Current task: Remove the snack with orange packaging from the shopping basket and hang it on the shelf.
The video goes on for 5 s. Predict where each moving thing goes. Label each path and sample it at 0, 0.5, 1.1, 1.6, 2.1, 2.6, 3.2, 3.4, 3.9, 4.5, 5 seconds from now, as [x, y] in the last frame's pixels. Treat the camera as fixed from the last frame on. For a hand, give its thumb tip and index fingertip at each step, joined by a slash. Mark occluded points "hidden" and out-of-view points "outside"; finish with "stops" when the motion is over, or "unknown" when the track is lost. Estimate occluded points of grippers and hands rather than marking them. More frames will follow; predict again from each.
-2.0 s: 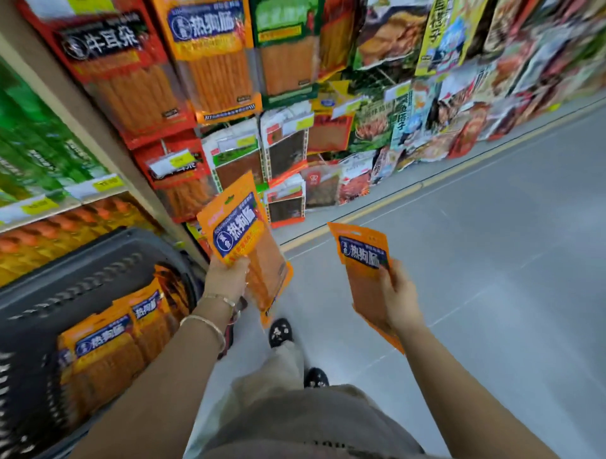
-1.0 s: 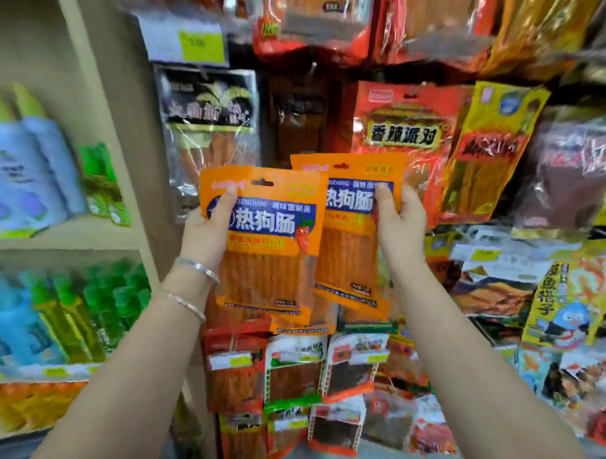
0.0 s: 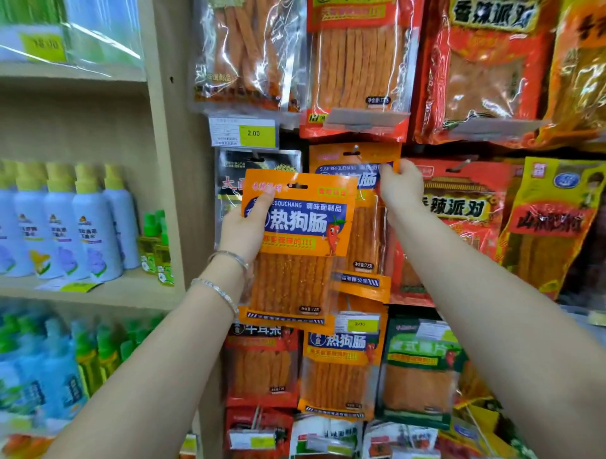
orange snack packet: [365, 220] [354, 161] hidden hidden hidden hidden hidden hidden hidden hidden hidden
orange snack packet: [295, 246] [308, 243] [353, 216] [350, 220] [351, 210] [340, 199] [326, 252] stops
left hand: [270, 188]/[273, 208] [283, 182]/[285, 206] [334, 169]/[314, 121] [342, 183]/[322, 130] [349, 254]/[339, 210] [344, 261]/[333, 229] outside outside unknown
right hand: [385, 165]/[380, 170] [378, 173]/[381, 164] [386, 150]/[388, 160] [377, 155]/[384, 164] [367, 223]/[368, 199] [366, 229]/[358, 205] outside outside outside outside outside

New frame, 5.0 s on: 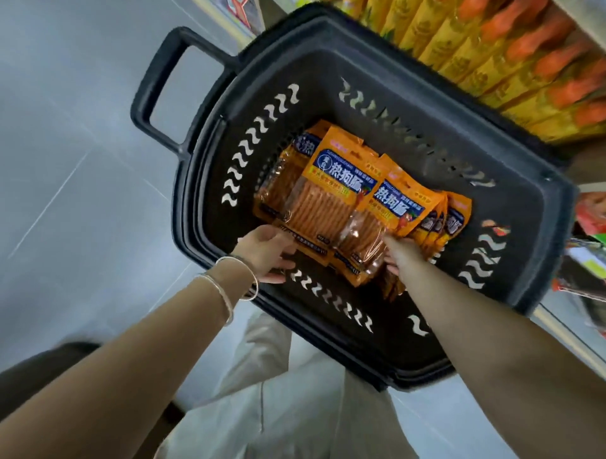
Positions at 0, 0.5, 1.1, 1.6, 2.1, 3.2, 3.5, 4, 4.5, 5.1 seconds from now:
orange snack packet: [381, 222] [394, 226] [326, 226] [304, 215] [300, 190] hidden hidden hidden hidden hidden
orange snack packet: hidden hidden [402, 235] [396, 233] [425, 231] outside hidden hidden hidden hidden
left hand: [290, 234]/[293, 236] [330, 238]/[334, 235] [314, 219]/[310, 222] [295, 209]/[287, 213] [298, 198]/[291, 194] outside unknown
right hand: [379, 232]/[381, 241] [391, 241]/[399, 247] [411, 244]/[411, 237] [383, 228]/[392, 232] [460, 241]/[447, 238] unknown

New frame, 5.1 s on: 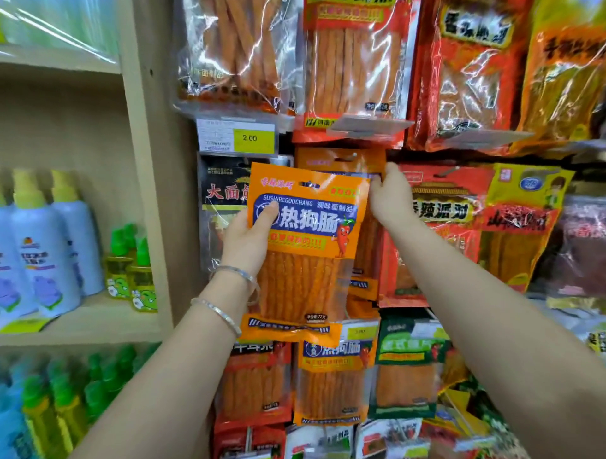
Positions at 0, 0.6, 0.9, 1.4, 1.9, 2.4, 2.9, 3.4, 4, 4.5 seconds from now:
orange snack packet: [301, 251] [334, 255] [362, 233] [353, 231] [345, 220] [332, 204] [335, 221] hidden hidden hidden
orange snack packet: [365, 213] [344, 160] hidden hidden hidden hidden hidden hidden hidden hidden
left hand: [275, 200]/[280, 205] [306, 205]/[301, 202] [333, 185]/[309, 138] [344, 186]/[321, 128] [346, 264]/[331, 213] [342, 255]/[324, 215] [312, 335]/[323, 320] outside outside outside
right hand: [377, 173]/[372, 177] [368, 184]/[367, 195] [394, 160]/[394, 168] [380, 156]/[379, 168] [370, 219]/[368, 195] [359, 212]/[351, 189] [359, 291]/[355, 277] outside outside outside

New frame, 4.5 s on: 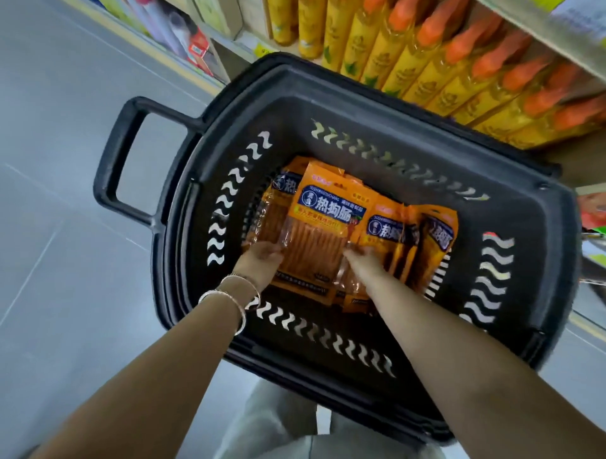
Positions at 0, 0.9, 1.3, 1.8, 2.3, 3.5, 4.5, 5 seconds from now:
orange snack packet: [320, 232] [314, 232] [299, 233] [289, 232] [292, 226] outside hidden hidden
orange snack packet: hidden [391, 245] [379, 253] [369, 248] [367, 247] outside hidden hidden
left hand: [278, 253]/[280, 248] [306, 231]/[306, 233] [298, 233]/[299, 233] [286, 228]/[286, 233] [288, 224]/[285, 224] outside/[570, 267] unknown
right hand: [342, 246]/[351, 247] [382, 247]/[388, 244] [390, 261]/[394, 254] [359, 269]/[365, 247] [350, 258]/[376, 244] outside unknown

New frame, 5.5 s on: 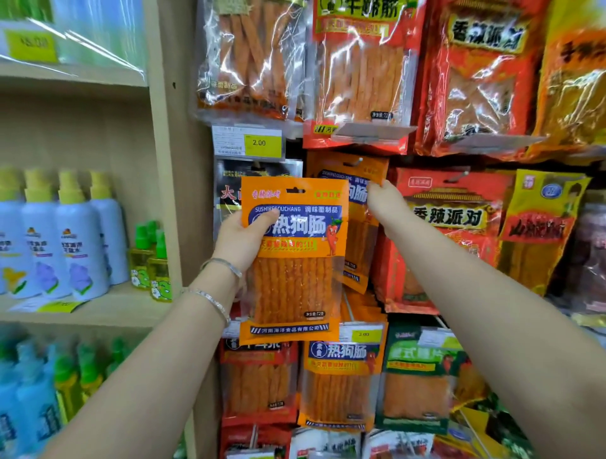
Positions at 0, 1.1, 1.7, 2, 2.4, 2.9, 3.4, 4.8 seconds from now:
orange snack packet: [294, 260] [363, 235] [350, 220] [345, 217] [342, 209] [337, 230] stops
left hand: [275, 205]/[274, 209] [334, 181]/[331, 129] [347, 271]/[334, 223] [353, 270]/[333, 223] [357, 268]/[333, 231] [286, 431]/[286, 416] outside outside
right hand: [371, 181]/[371, 183] [396, 159]/[392, 174] [383, 221]/[379, 199] [373, 216]/[366, 193] [377, 225]/[365, 207] [358, 386]/[354, 367] outside outside

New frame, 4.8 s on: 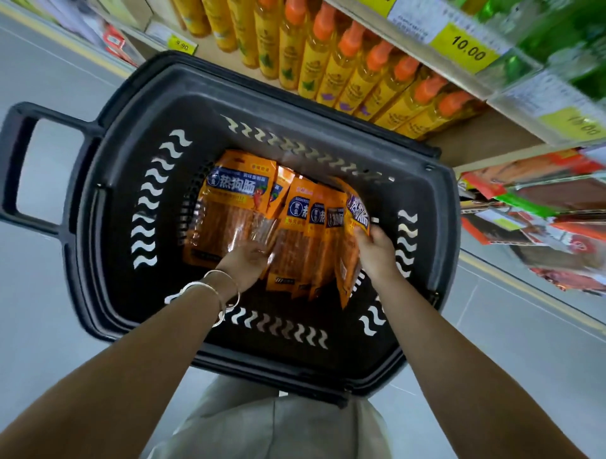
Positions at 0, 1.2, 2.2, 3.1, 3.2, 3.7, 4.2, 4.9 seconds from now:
orange snack packet: [229, 208] [229, 217] [248, 211] hidden hidden hidden hidden hidden
orange snack packet: [352, 241] [322, 231] [322, 254] hidden hidden hidden hidden hidden
left hand: [263, 255]/[267, 246] [211, 213]/[210, 212] [237, 225]/[235, 226] unknown
right hand: [356, 225]/[349, 225] [317, 238]/[323, 235] [328, 249]/[327, 254] unknown

